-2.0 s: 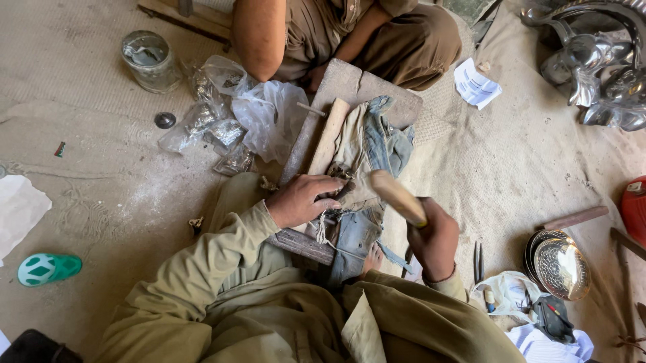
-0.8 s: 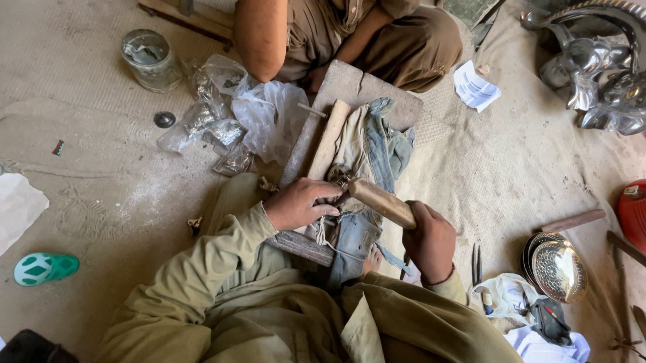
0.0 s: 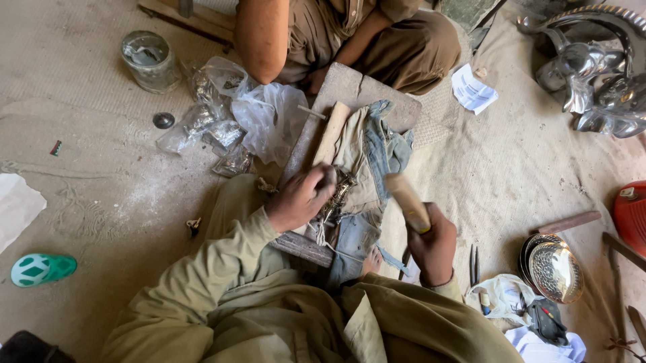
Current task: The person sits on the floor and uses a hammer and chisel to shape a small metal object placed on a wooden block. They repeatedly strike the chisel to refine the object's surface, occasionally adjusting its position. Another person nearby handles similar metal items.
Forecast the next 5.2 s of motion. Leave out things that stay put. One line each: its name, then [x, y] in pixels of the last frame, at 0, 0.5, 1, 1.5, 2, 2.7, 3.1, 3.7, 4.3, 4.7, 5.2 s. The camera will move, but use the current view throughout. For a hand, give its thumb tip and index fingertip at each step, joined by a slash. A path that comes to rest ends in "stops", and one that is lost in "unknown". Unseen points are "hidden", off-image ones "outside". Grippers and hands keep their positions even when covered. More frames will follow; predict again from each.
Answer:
wooden mallet stick with yellow handle: [409, 204] [410, 207] [407, 195] [422, 187] [391, 164] [371, 163] [371, 160] stops
small dark metal chisel: [327, 179] [320, 159] [331, 164] [313, 152] [321, 164] [332, 166] stops
left hand: [336, 193]/[334, 183] [338, 181]/[316, 143] [327, 173]/[326, 160] [326, 164]/[319, 150] [334, 174]/[327, 159] [343, 174]/[338, 164] [341, 175]/[337, 164] [341, 176]/[336, 164] [341, 177]/[337, 163] stops
right hand: [406, 215]/[413, 215] [401, 218]/[409, 220] [398, 225]/[408, 204] [414, 211]/[424, 185] [422, 195]/[414, 154] [411, 176]/[384, 145] [411, 175]/[387, 143] [413, 166]/[385, 142] [411, 169]/[386, 142] [415, 169]/[389, 143] [416, 173]/[388, 142]

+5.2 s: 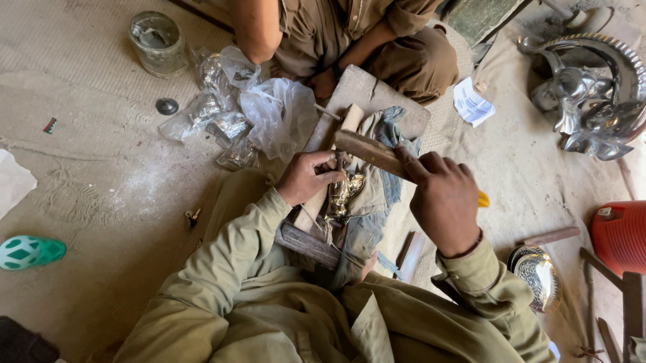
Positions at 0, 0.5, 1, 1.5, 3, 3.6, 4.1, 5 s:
wooden mallet stick with yellow handle: [384, 157] [387, 159] [389, 156] [404, 132] [399, 158] [400, 161] [398, 168] [397, 175]
right hand: [425, 176]/[402, 143] [424, 171]/[405, 143] [428, 170]/[408, 142] [434, 170]/[430, 133] [425, 191]/[424, 152] [432, 189]/[422, 154] [434, 192]/[421, 159] [434, 196]/[416, 166]

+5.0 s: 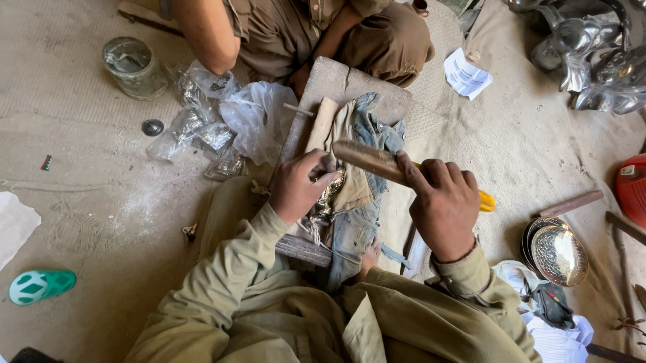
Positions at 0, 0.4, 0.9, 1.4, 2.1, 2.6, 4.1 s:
wooden mallet stick with yellow handle: [384, 165] [382, 167] [380, 170] [375, 174] [375, 178] [385, 181] [413, 195]
small dark metal chisel: [327, 164] [322, 170] [321, 170] [320, 173] [321, 183] [327, 176] [317, 172]
right hand: [426, 182]/[401, 153] [423, 188]/[405, 154] [423, 187]/[401, 155] [421, 190]/[400, 158] [418, 195]/[401, 163] [415, 196]/[401, 166] [427, 203]/[432, 177]

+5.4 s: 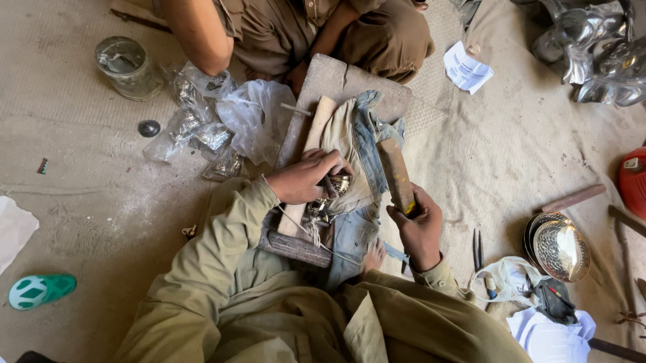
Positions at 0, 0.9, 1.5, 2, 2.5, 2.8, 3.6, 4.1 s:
wooden mallet stick with yellow handle: [398, 178] [425, 193] [445, 188] [422, 187] [420, 188] [451, 190] [432, 182] [423, 185]
small dark metal chisel: [329, 187] [381, 154] [386, 163] [386, 167] [385, 168] [385, 169] [381, 165] [377, 170]
left hand: [333, 198]/[332, 175] [370, 177]/[380, 152] [369, 180]/[391, 154] [367, 181]/[389, 160] [369, 183]/[390, 159] [366, 185]/[388, 161] [364, 186]/[386, 159] [363, 188]/[382, 163]
right hand: [387, 209]/[396, 185] [395, 212]/[403, 204] [409, 205]/[421, 195] [409, 208]/[419, 200] [411, 209]/[422, 205] [416, 209]/[428, 203] [426, 202]/[438, 196] [430, 202]/[440, 196]

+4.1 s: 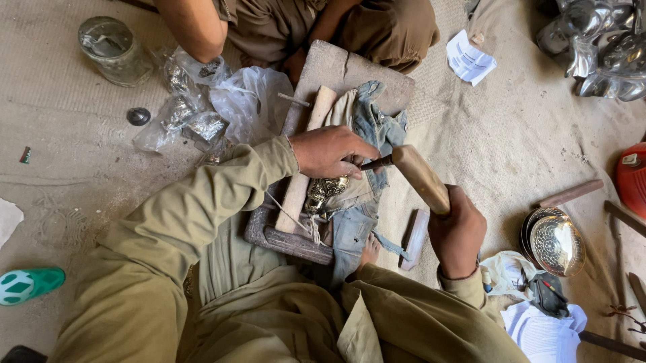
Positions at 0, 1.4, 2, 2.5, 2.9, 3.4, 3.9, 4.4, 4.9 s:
wooden mallet stick with yellow handle: [423, 180] [412, 173] [414, 170] [398, 169] [396, 172] [393, 163] [396, 164] [416, 173] [426, 185]
small dark metal chisel: [376, 163] [361, 162] [355, 159] [345, 162] [339, 159] [336, 159] [329, 158] [327, 151] [320, 158]
left hand: [361, 182]/[382, 156] [351, 180]/[363, 160] [347, 179]/[354, 166] [344, 178]/[348, 166] [342, 177]/[347, 165] [337, 177]/[339, 165] [336, 177]/[337, 170] [332, 162]/[325, 146] [338, 187]/[328, 145]
right hand: [429, 198]/[440, 192] [430, 189]/[437, 182] [433, 186]/[433, 176] [428, 185]/[430, 173] [420, 186]/[419, 176] [428, 185]/[424, 167] [430, 181]/[424, 167] [429, 197]/[431, 180] [417, 201]/[426, 198]

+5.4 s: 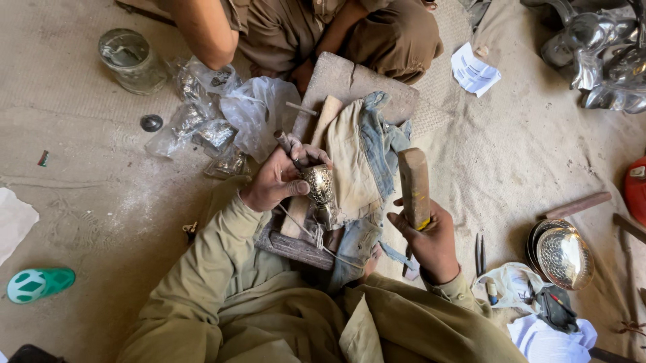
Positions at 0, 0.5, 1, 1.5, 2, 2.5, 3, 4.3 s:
wooden mallet stick with yellow handle: [415, 191] [404, 191] [369, 189] [373, 187] [373, 186] [371, 184] [368, 187] [396, 186]
small dark metal chisel: [288, 144] [271, 146] [252, 121] [297, 48] [224, 61] [269, 80] [151, 75] hidden
engraved shiny brass figurine: [320, 191] [311, 189] [295, 155] [336, 81] stops
second shiny brass figurine: hidden hidden hidden hidden hidden [186, 277] [186, 277] [178, 211]
left hand: [306, 186]/[298, 157] [296, 187]/[287, 158] [267, 144]/[269, 130] [329, 46]/[307, 48] [237, 51]/[231, 52] [250, 89]/[273, 83] [156, 85]/[122, 57] [194, 206]/[179, 196]
right hand: [390, 217]/[397, 206] [381, 220]/[385, 202] [360, 220]/[359, 195] [363, 218]/[361, 195] [365, 218]/[363, 196] [361, 216]/[360, 193] [359, 219]/[358, 195] [375, 213]/[379, 191]

